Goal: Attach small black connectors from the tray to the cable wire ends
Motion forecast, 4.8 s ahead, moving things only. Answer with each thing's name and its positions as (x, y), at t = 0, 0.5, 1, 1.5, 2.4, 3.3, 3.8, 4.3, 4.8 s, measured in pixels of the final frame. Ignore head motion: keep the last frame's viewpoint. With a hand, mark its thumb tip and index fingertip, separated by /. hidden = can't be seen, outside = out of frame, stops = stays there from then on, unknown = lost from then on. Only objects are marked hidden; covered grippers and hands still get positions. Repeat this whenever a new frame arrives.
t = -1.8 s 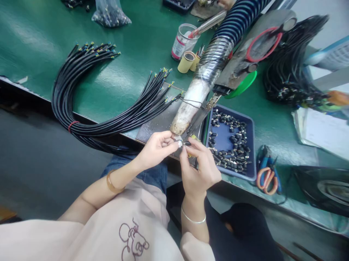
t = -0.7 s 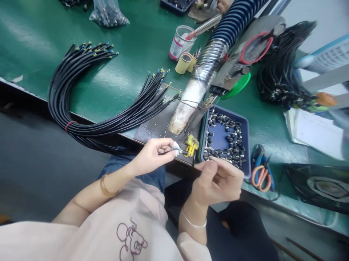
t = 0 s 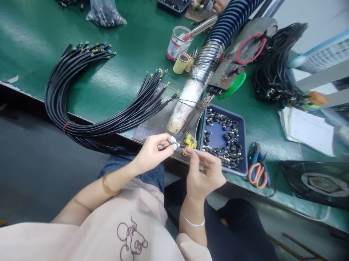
black cable with stripped wire ends: (164, 148) (164, 144) (164, 148) (163, 152) (160, 153) (162, 156) (161, 154) (160, 154) (158, 150)
small black connector: (183, 146) (183, 142) (182, 145) (183, 150) (181, 150) (181, 156) (180, 154) (180, 155) (180, 150)
thin silver solder wire: (200, 125) (200, 122) (201, 122) (204, 125) (202, 128) (207, 130) (207, 130) (205, 126) (203, 134)
left hand: (179, 147)/(172, 149) (178, 143)/(174, 145) (179, 148)/(172, 149) (178, 154)/(175, 154) (175, 153)/(172, 158) (176, 157)/(171, 162) (174, 154)/(173, 158) (176, 157)/(173, 159) (175, 151)/(170, 153)
right hand: (192, 152)/(194, 150) (182, 146)/(181, 150) (181, 151)/(181, 156) (183, 150)/(180, 153) (183, 155)/(179, 149) (184, 157)/(177, 152) (180, 155)/(178, 157) (179, 153)/(175, 154) (215, 162)/(219, 154)

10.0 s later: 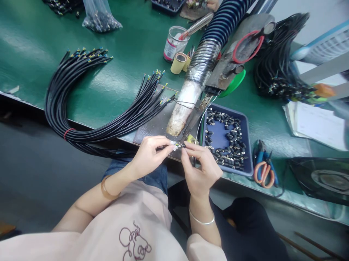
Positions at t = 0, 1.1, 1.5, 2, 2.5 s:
thin silver solder wire: (201, 120) (199, 122) (200, 122) (207, 128) (201, 120)
right hand: (183, 148)/(182, 152) (182, 147)/(181, 151) (182, 149)/(182, 155) (205, 160)/(213, 158) (182, 148)/(182, 153)

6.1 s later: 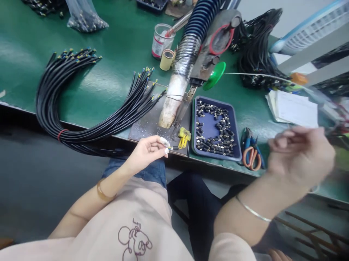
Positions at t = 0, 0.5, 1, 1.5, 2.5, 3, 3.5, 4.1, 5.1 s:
black cable with stripped wire ends: (161, 147) (160, 148) (158, 150) (157, 144) (157, 139) (157, 141) (159, 146) (157, 143) (156, 142)
small black connector: (175, 149) (176, 148) (175, 150) (175, 142) (176, 136) (175, 139) (178, 141) (176, 136) (175, 136)
left hand: (173, 153)/(167, 147) (174, 150)/(167, 156) (174, 153)/(168, 150) (169, 142)/(167, 146) (169, 137)/(170, 142) (168, 140)/(167, 144) (169, 143)/(168, 149) (166, 138)/(170, 141) (167, 137)/(168, 142)

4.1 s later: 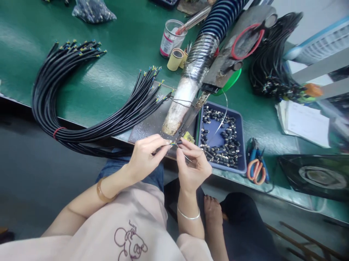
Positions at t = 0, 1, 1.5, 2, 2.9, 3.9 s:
black cable with stripped wire ends: (159, 149) (158, 148) (159, 149) (157, 149) (158, 149) (145, 147)
small black connector: (179, 143) (179, 143) (179, 143) (177, 145) (178, 143) (159, 141)
left hand: (169, 144)/(173, 148) (170, 144)/(171, 149) (170, 144)/(171, 149) (168, 146)/(168, 150) (170, 144)/(172, 148) (148, 143)/(140, 156)
right hand: (177, 149)/(178, 152) (174, 148)/(175, 151) (174, 147)/(175, 149) (174, 150)/(174, 155) (175, 145)/(176, 148) (276, 194)/(286, 181)

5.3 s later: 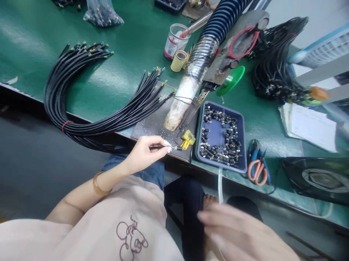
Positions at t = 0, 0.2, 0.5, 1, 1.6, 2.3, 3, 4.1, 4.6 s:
black cable with stripped wire ends: (156, 148) (156, 148) (167, 153) (159, 149) (161, 150) (157, 149) (159, 144) (159, 143) (159, 141)
small black connector: (179, 149) (181, 150) (182, 152) (182, 148) (179, 145) (178, 151) (178, 143) stops
thin silver solder wire: hidden (229, 132) (213, 126) (220, 128) (210, 126) stops
left hand: (169, 149)/(168, 154) (171, 150)/(170, 155) (172, 153)/(174, 156) (173, 151)/(171, 155) (169, 148)/(170, 154) (172, 151)/(171, 154) (173, 143)/(170, 147) (174, 140)/(169, 146) (175, 140)/(170, 144)

